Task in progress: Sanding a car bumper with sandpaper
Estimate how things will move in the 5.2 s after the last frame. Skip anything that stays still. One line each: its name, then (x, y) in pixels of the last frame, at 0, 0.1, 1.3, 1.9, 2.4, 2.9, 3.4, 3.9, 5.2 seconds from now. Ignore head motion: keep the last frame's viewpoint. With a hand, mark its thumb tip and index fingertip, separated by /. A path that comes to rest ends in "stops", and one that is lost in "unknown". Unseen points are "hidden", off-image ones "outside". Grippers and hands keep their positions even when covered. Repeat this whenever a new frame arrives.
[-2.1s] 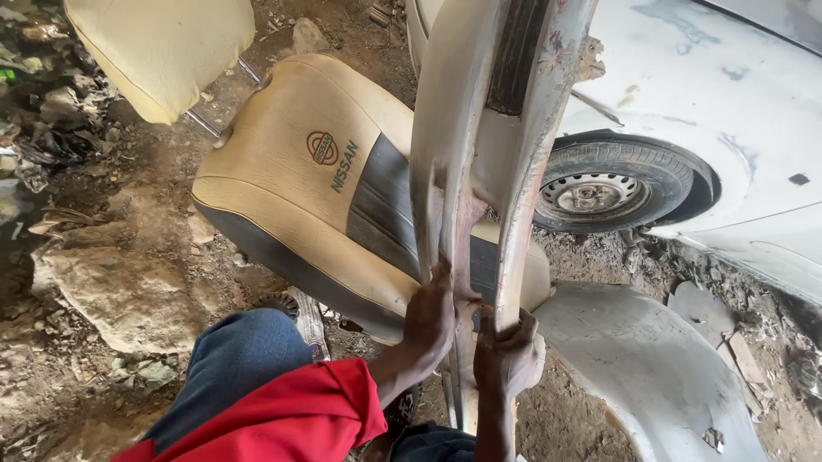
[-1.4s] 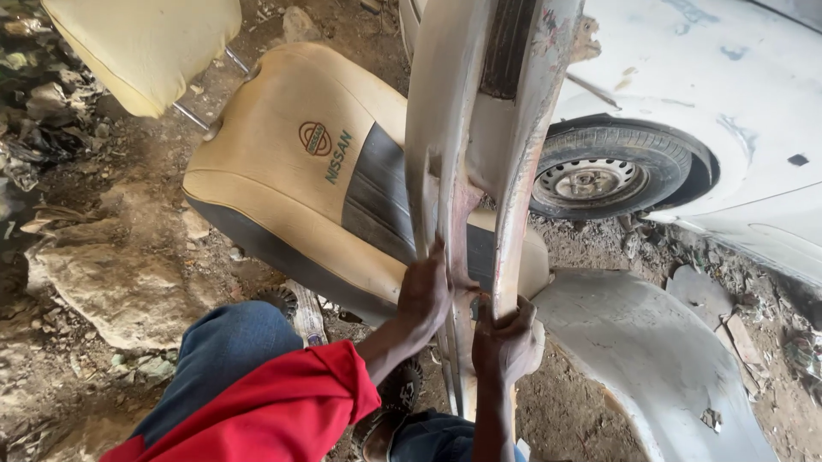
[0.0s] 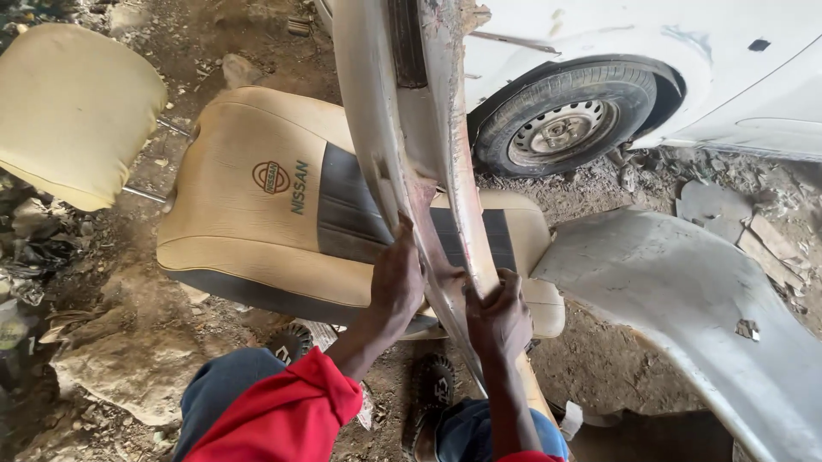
silver car bumper with grille slats: (424, 205) (423, 206) (424, 217) stops
left hand: (419, 255)/(407, 216) (413, 242)/(405, 209) (423, 266)/(412, 231) (424, 271)/(416, 237) (444, 291)/(434, 268) (437, 287)/(433, 257) (445, 294)/(440, 265) (435, 277)/(454, 312) (413, 280)/(422, 275)

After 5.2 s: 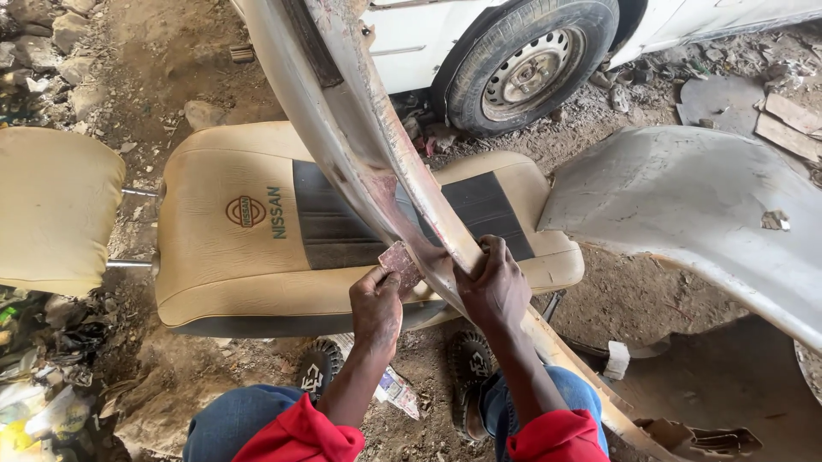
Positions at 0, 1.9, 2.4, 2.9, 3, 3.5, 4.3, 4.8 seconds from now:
silver car bumper with grille slats: (392, 212) hidden hidden (379, 120) (380, 120) (374, 132) (362, 146) (360, 136)
small reddish piece of sandpaper: (399, 264) (407, 197) (409, 175) (386, 156) (383, 161) (377, 193) (456, 200) (427, 194)
left hand: (397, 273)/(406, 265) (401, 203)/(404, 199) (386, 177)/(399, 156) (373, 153)/(385, 144) (366, 167)/(380, 159) (356, 197)/(361, 168) (372, 206)/(380, 193) (364, 219)/(364, 212)

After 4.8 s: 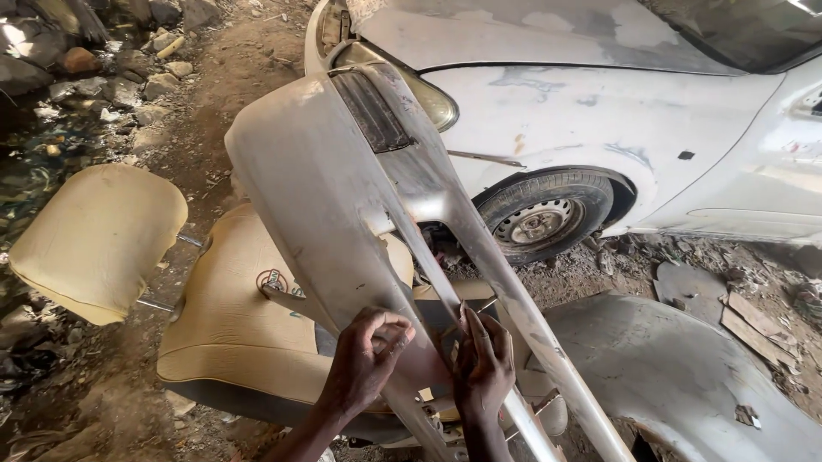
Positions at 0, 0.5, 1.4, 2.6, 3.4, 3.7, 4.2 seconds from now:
silver car bumper with grille slats: (424, 261) (430, 262) (403, 273) (442, 271) (435, 269) (407, 274) (407, 294)
small reddish piece of sandpaper: (462, 321) (458, 323) (410, 255) (463, 326) (444, 297) (419, 257) (404, 240)
left hand: (410, 332)/(407, 323) (396, 338)/(361, 350) (398, 331)/(361, 355) (404, 332)/(357, 349) (397, 331)/(353, 352) stops
right hand: (467, 336)/(469, 310) (455, 328)/(463, 315) (417, 285)/(417, 254) (470, 364)/(472, 322) (450, 327)/(439, 294) (427, 286)/(414, 255) (421, 267)/(410, 245)

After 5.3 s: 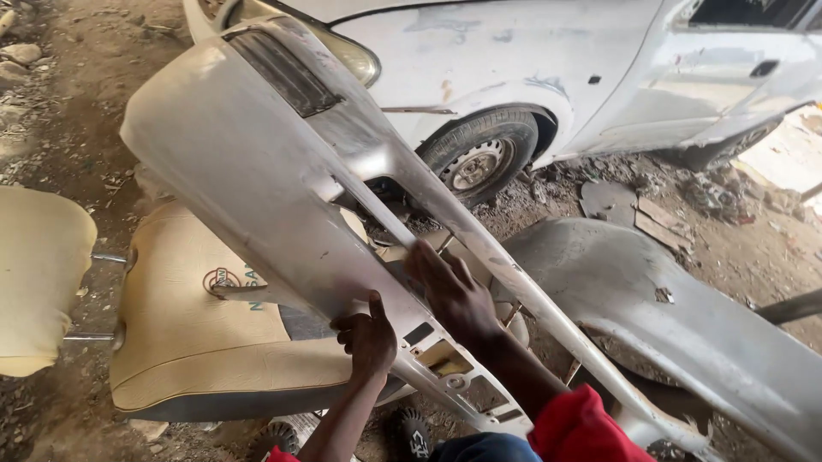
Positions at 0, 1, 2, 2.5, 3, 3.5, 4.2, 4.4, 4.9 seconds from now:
silver car bumper with grille slats: (401, 237) (400, 237) (416, 250) (424, 261) (414, 257) (420, 262) (410, 253) (407, 248) (404, 247)
small reddish piece of sandpaper: (415, 257) (416, 259) (439, 283) (468, 313) (439, 281) (455, 289) (444, 300) (436, 311) (406, 301)
left hand: (373, 294)/(332, 326) (372, 293)/(332, 326) (368, 291)/(333, 322) (367, 292)/(332, 323) (363, 292)/(331, 323) (363, 291)/(332, 320) (362, 293)/(329, 326) (362, 292)/(326, 327) (354, 317)/(359, 303)
right hand: (426, 280)/(414, 250) (428, 283)/(423, 247) (449, 304)/(450, 273) (479, 331)/(478, 302) (445, 301)/(453, 269) (464, 307)/(472, 282) (458, 313)/(440, 308) (448, 320)/(427, 309) (409, 322)/(416, 289)

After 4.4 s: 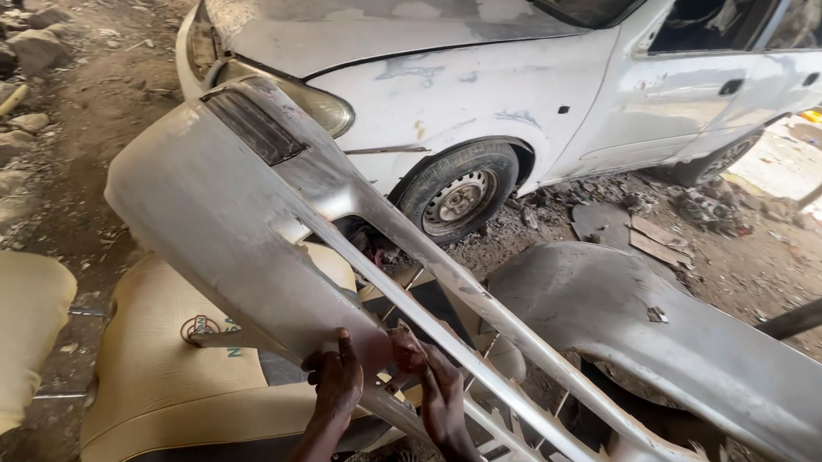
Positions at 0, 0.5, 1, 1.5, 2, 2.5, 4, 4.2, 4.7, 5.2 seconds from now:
silver car bumper with grille slats: (385, 282) (384, 282) (381, 282) (373, 278) (377, 278) (375, 283) (384, 295) (380, 297) (382, 295) (369, 274)
small reddish piece of sandpaper: (405, 345) (376, 337) (395, 332) (370, 333) (372, 331) (363, 322) (382, 338) (380, 337) (361, 323) (329, 298)
left hand: (340, 330)/(307, 368) (335, 357)/(340, 342) (354, 336)/(291, 353) (361, 336)/(282, 355) (364, 333)/(306, 349) (360, 337)/(288, 351) (357, 335)/(292, 356) (342, 349)/(327, 358) (356, 343)/(298, 355) (353, 347)/(298, 356)
right hand: (417, 354)/(397, 344) (381, 359)/(385, 324) (403, 356)/(404, 325) (384, 351)/(378, 326) (389, 346)/(371, 322) (378, 338)/(363, 316) (402, 354)/(383, 334) (395, 352)/(379, 335) (380, 337)/(359, 323) (348, 314)/(329, 293)

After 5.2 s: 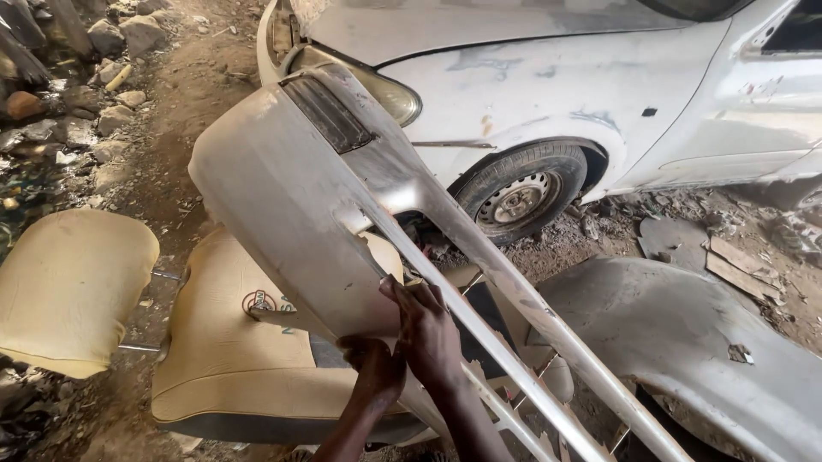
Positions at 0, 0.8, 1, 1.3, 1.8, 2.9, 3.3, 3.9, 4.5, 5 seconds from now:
silver car bumper with grille slats: (424, 266) (430, 261) (431, 260) (427, 259) (428, 259) (423, 242) stops
small reddish piece of sandpaper: (388, 286) (408, 307) (390, 285) (406, 305) (389, 281) (362, 249) (387, 264) (372, 259) (345, 242) (327, 227)
left hand: (401, 337)/(347, 339) (419, 329)/(348, 338) (413, 330)/(352, 336) (418, 326)/(346, 339) (410, 333)/(353, 338) (424, 334)/(356, 338) (419, 334)/(362, 338) (424, 329)/(361, 336) (419, 352)/(362, 339) (416, 358)/(366, 341)
right hand: (406, 305)/(389, 281) (426, 320)/(405, 298) (412, 312)/(387, 281) (418, 319)/(400, 296) (409, 309)/(384, 279) (372, 269)/(352, 246) (397, 287)/(376, 264) (389, 280)/(365, 255) (359, 256)/(339, 235) (348, 243)/(326, 226)

